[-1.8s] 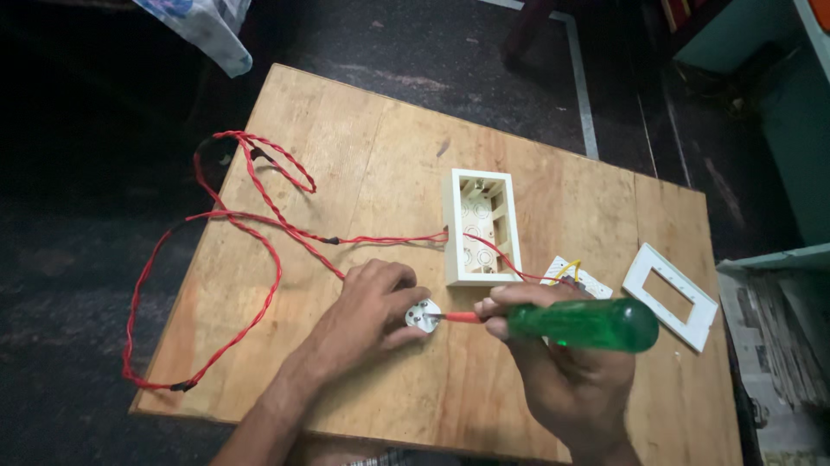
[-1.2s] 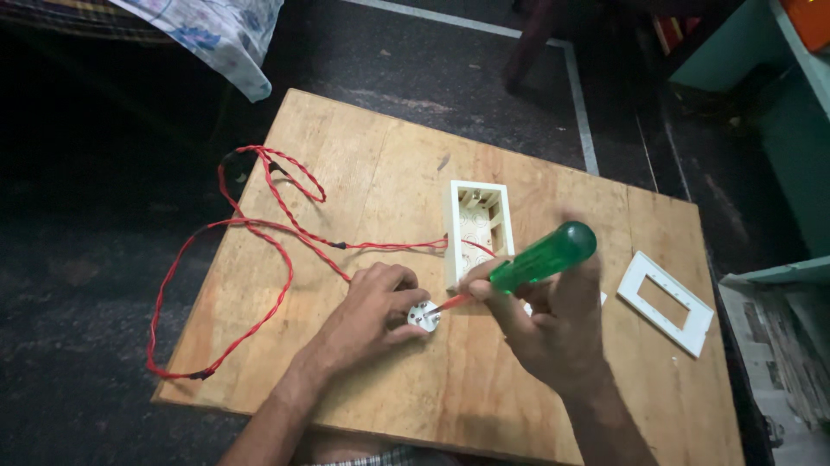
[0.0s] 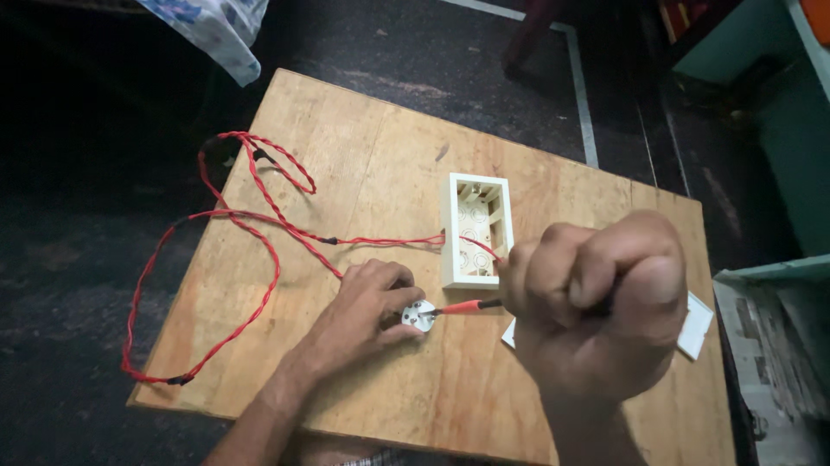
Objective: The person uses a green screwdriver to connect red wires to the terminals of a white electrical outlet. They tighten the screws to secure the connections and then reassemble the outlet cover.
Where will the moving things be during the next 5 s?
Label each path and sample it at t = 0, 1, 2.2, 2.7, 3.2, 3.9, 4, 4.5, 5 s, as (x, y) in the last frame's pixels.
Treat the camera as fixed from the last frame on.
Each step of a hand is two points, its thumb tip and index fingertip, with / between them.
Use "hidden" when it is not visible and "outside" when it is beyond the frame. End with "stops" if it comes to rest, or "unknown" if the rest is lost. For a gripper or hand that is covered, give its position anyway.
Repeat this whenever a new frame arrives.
green screwdriver handle: (594, 306) (587, 280) (555, 283) (517, 262) (509, 267) (505, 255) (511, 263) (514, 255) (509, 249)
screwdriver shaft with red sleeve: (460, 308) (456, 327) (449, 314) (450, 302) (449, 303) hidden hidden hidden hidden
white electrical plug: (418, 316) (415, 327) (418, 326) (422, 328) (444, 363) stops
left hand: (418, 341)/(420, 300) (415, 340)/(421, 302) (414, 336)/(421, 300) (417, 339)/(422, 301) (425, 317)/(445, 259) (471, 310)/(474, 299) (472, 317)/(470, 307) (468, 314)/(478, 301) (474, 313)/(475, 302)
right hand: (665, 275)/(588, 287) (670, 240)/(584, 270) (470, 308)/(454, 298) (448, 310)/(455, 291) (462, 306)/(467, 283) (444, 314)/(458, 286) (442, 308)/(456, 282) (452, 307)/(445, 292) (449, 309)/(449, 292)

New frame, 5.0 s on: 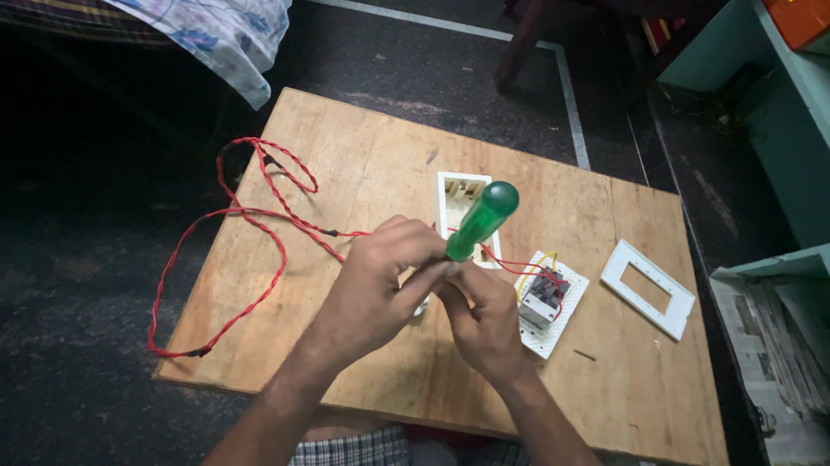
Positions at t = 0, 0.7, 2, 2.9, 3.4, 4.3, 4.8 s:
green screwdriver handle: (481, 221) (486, 223) (566, 209) (454, 161) (422, 200) (412, 215) (448, 187)
screwdriver shaft with red sleeve: hidden hidden (471, 263) (488, 267) (460, 290) (450, 300) (471, 290)
white electrical plug: (420, 307) hidden (423, 293) (402, 278) (400, 279) (390, 280) (376, 275)
left hand: (449, 272)/(449, 261) (450, 272)/(444, 263) (412, 307)/(428, 279) (398, 295)/(404, 270) (395, 279)/(401, 279) (394, 268)/(394, 282) (380, 261)/(376, 256)
right hand: (434, 281)/(434, 267) (434, 283)/(428, 263) (453, 278)/(454, 266) (489, 284)/(483, 267) (462, 307)/(453, 293) (451, 314)/(444, 303) (475, 307)/(462, 290)

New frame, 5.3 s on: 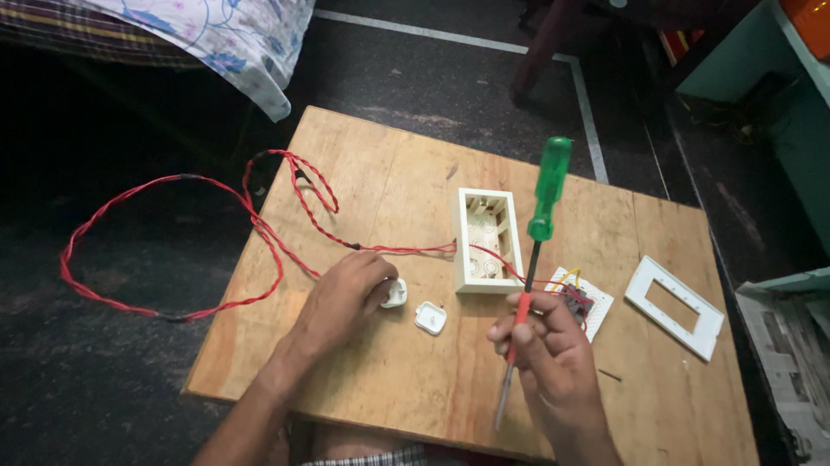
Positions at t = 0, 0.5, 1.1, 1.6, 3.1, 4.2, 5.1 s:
green screwdriver handle: (550, 188) (646, 207) (605, 270) (508, 259) (669, 231) (531, 275) (546, 307)
screwdriver shaft with red sleeve: (521, 315) (527, 316) (492, 355) (531, 448) (627, 396) hidden (496, 370)
white electrical plug: (393, 293) (386, 292) (379, 314) (434, 331) (611, 295) (422, 288) (399, 271)
twisted red cable: (254, 215) (249, 211) (255, 217) (258, 251) (304, 62) (301, 146) (278, 190)
left hand: (390, 288)/(389, 278) (391, 309)/(386, 274) (377, 327)/(381, 278) (413, 337)/(406, 321) (102, 67)/(84, 23) (409, 280)/(406, 289) (463, 364)/(466, 382)
right hand: (525, 329)/(514, 303) (533, 322)/(524, 295) (528, 333)/(526, 311) (483, 332)/(475, 316) (592, 309)/(592, 274) (533, 329)/(520, 314) (829, 271)/(794, 289)

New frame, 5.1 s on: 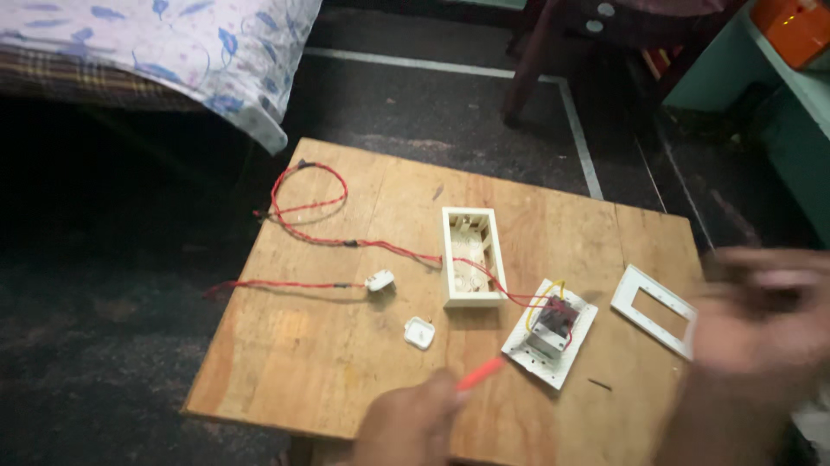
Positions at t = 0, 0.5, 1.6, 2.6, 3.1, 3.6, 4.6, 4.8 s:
green screwdriver handle: (522, 311) (530, 328) (537, 322) (562, 261) (548, 257) (548, 260) (473, 187) (470, 184)
screwdriver shaft with red sleeve: (480, 374) (348, 307) (403, 322) (444, 277) (438, 273) (433, 276) (393, 252) (393, 249)
left hand: (448, 369)/(452, 387) (382, 318)/(390, 311) (450, 325)/(455, 317) (385, 302)/(373, 271) (387, 303)/(378, 275) (386, 301)/(378, 270) (386, 304)/(382, 280) (385, 304)/(381, 280)
right hand: (775, 262)/(744, 281) (512, 339)/(514, 315) (515, 320)/(501, 310) (503, 270)/(508, 247) (490, 269)/(502, 243) (490, 272)/(501, 245) (438, 215)/(474, 155) (436, 213)/(472, 152)

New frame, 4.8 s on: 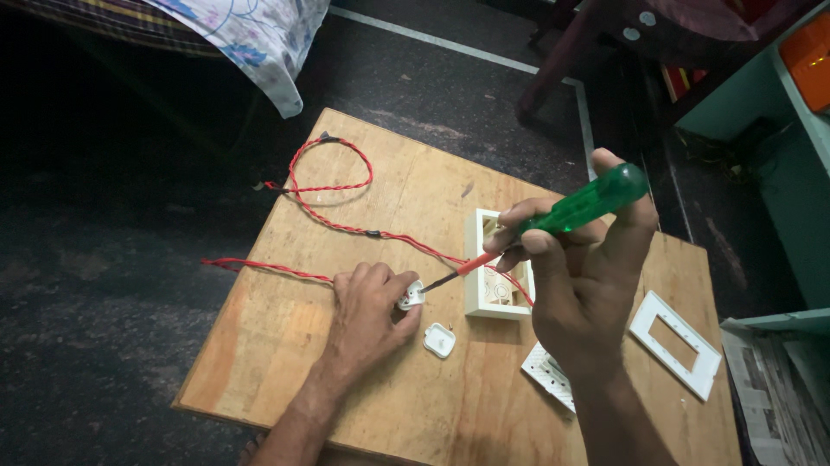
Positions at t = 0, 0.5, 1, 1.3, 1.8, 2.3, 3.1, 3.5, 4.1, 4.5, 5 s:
green screwdriver handle: (587, 203) (586, 199) (581, 199) (570, 195) (550, 223) (541, 226) (539, 208) (542, 219) (553, 218) (512, 226) (564, 243)
screwdriver shaft with red sleeve: (476, 263) (475, 259) (473, 262) (470, 261) (466, 273) (463, 275) (467, 266) (466, 271) (468, 268) (455, 286) (467, 295)
right hand: (533, 229)/(599, 168) (530, 223)/(595, 159) (526, 223)/(591, 160) (504, 232)/(646, 147) (541, 238)/(593, 198) (560, 231)/(573, 192) (550, 219)/(575, 184) (542, 226)/(586, 197) (530, 226)/(597, 206) (520, 223)/(557, 191) (579, 250)/(560, 220)

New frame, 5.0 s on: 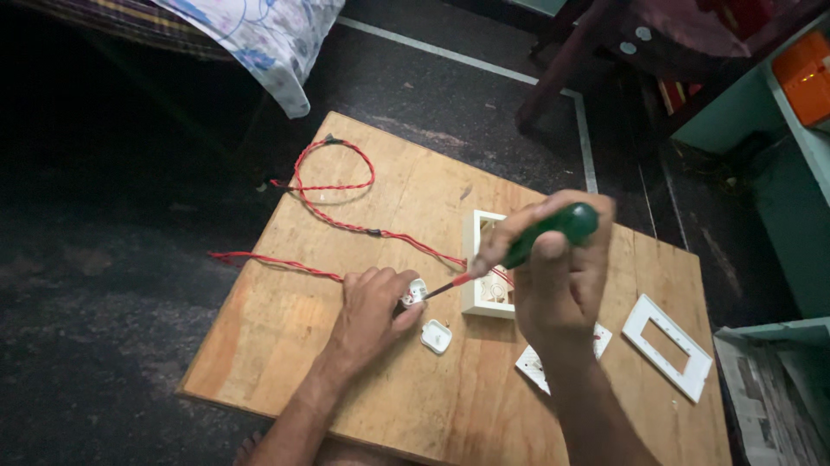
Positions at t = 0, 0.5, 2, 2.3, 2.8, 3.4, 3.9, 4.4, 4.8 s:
green screwdriver handle: (550, 233) (579, 207) (577, 212) (564, 215) (508, 187) (518, 200) (516, 197) (525, 198) (523, 198)
screwdriver shaft with red sleeve: (462, 280) (482, 256) (476, 258) (465, 265) (461, 247) stops
right hand: (562, 238)/(547, 213) (644, 211)/(548, 215) (622, 187)/(557, 230) (595, 188)/(551, 242) (538, 180)/(526, 152) (502, 206)/(517, 156) (510, 211)/(526, 158) (520, 201)/(526, 160) (522, 206)/(537, 156)

